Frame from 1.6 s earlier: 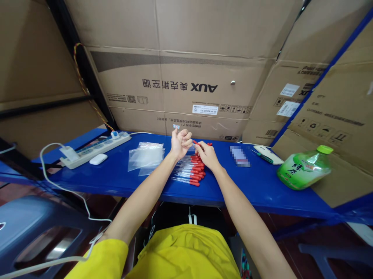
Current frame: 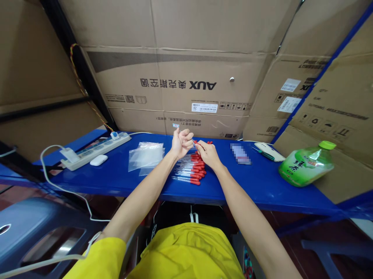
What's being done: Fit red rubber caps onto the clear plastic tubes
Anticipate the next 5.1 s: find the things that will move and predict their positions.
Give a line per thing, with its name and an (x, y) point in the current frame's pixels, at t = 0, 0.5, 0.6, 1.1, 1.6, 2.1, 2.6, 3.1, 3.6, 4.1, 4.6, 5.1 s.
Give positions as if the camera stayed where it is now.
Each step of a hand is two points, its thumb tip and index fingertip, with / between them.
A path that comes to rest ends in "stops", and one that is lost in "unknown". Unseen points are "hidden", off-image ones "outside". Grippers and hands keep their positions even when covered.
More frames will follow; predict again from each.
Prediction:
clear tube with red cap: (195, 143) (195, 142) (195, 142) (196, 141) (194, 141) (193, 142) (194, 144) (191, 153) hidden hidden hidden hidden
left hand: (181, 127)/(182, 136) (182, 127)/(183, 136) (182, 127)/(184, 137) (182, 128)/(185, 135) (182, 128)/(183, 133) (181, 126)/(181, 137) (187, 129)/(184, 137) (188, 142)/(188, 143) (190, 151)/(190, 152) (198, 145)/(198, 145) (195, 145)/(196, 146) (195, 147)/(196, 148)
right hand: (196, 145)/(197, 152) (197, 145)/(197, 151) (196, 145)/(197, 151) (197, 143)/(196, 147) (197, 144)/(196, 144) (196, 145)/(195, 149) (197, 145)/(195, 146) (193, 153)/(194, 153) (203, 141)/(200, 147) (202, 143)/(200, 144) (202, 152)/(199, 151) (200, 152)/(197, 152)

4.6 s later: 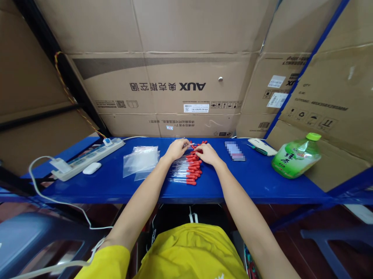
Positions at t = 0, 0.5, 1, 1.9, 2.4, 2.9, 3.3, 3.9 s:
right hand: (197, 153)/(194, 151) (195, 152)/(193, 152) (200, 156)/(196, 154) (203, 153)/(200, 150) (200, 146)/(198, 143) (197, 145)/(196, 142) (196, 144)/(196, 142) (195, 146)/(194, 145)

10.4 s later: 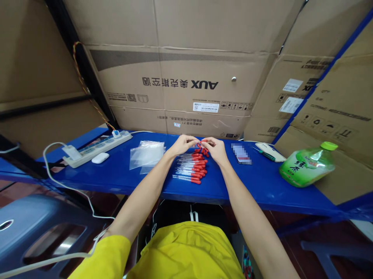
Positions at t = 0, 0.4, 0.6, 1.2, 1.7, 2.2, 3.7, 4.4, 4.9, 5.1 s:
red rubber cap: (202, 141) (205, 139) (208, 136) (205, 137) (201, 139) stops
left hand: (199, 142)/(200, 145) (199, 138)/(199, 142) (189, 126)/(196, 132) (185, 125)/(190, 135) (182, 125)/(186, 135) (182, 127)/(185, 136) (183, 129)/(186, 137) (183, 129)/(186, 138) (184, 129)/(188, 137) (185, 130)/(190, 135)
right hand: (202, 143)/(202, 142) (203, 141)/(203, 140) (207, 137)/(207, 136) (203, 139)/(204, 137) (200, 141)/(201, 139) stops

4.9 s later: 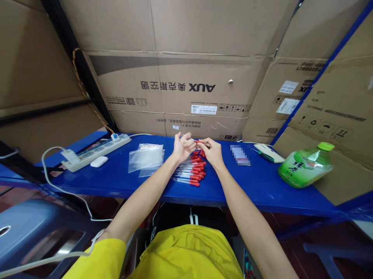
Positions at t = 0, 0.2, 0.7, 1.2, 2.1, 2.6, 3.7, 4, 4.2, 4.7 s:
clear plastic tube: (192, 141) (192, 140) (186, 156) (185, 158) hidden hidden hidden hidden hidden hidden
red rubber cap: (199, 142) (200, 143) (195, 156) (195, 158) hidden hidden hidden hidden hidden hidden
clear plastic tube: hidden hidden hidden hidden (189, 146) (195, 143) stops
left hand: (182, 131)/(186, 139) (184, 132)/(189, 138) (188, 145)/(188, 146) (189, 152)/(190, 151) (189, 150)/(190, 150) (196, 144)/(196, 144) (199, 142)/(198, 147) (199, 141)/(199, 147) (200, 142)/(199, 148) (199, 145)/(201, 148)
right hand: (198, 144)/(199, 143) (199, 143)/(199, 142) (192, 156)/(193, 157) (205, 141)/(202, 149) (209, 142)/(206, 148) (211, 143)/(207, 140) (206, 141)/(208, 140) (201, 142)/(204, 141) stops

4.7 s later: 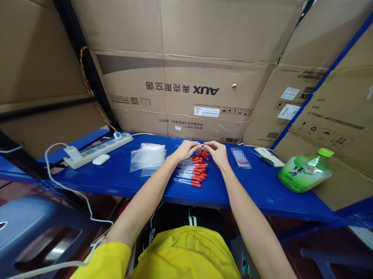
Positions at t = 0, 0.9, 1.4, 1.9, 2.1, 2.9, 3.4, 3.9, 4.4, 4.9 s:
clear plastic tube: (198, 145) (197, 147) (198, 148) (198, 149) (198, 149) (198, 148) (199, 150) (192, 154) (190, 157) (187, 159)
red rubber cap: (205, 145) (204, 148) (204, 149) (204, 149) (204, 149) (205, 149) (205, 150) (201, 153) (198, 156) (196, 158)
left hand: (202, 147)/(203, 150) (200, 147)/(200, 150) (201, 149)/(203, 151) (202, 150)/(203, 152) (202, 150)/(203, 152) (202, 150)/(204, 152) (202, 151)/(204, 152) (195, 143)/(195, 146) (191, 154)/(191, 154) (189, 148)/(191, 149)
right hand: (204, 146)/(204, 145) (206, 149)/(206, 146) (206, 150)/(205, 148) (205, 150)/(205, 149) (205, 150)/(205, 149) (206, 151)/(206, 151) (205, 152)/(205, 151) (202, 153)/(202, 153) (199, 155)/(198, 158) (215, 152)/(212, 146)

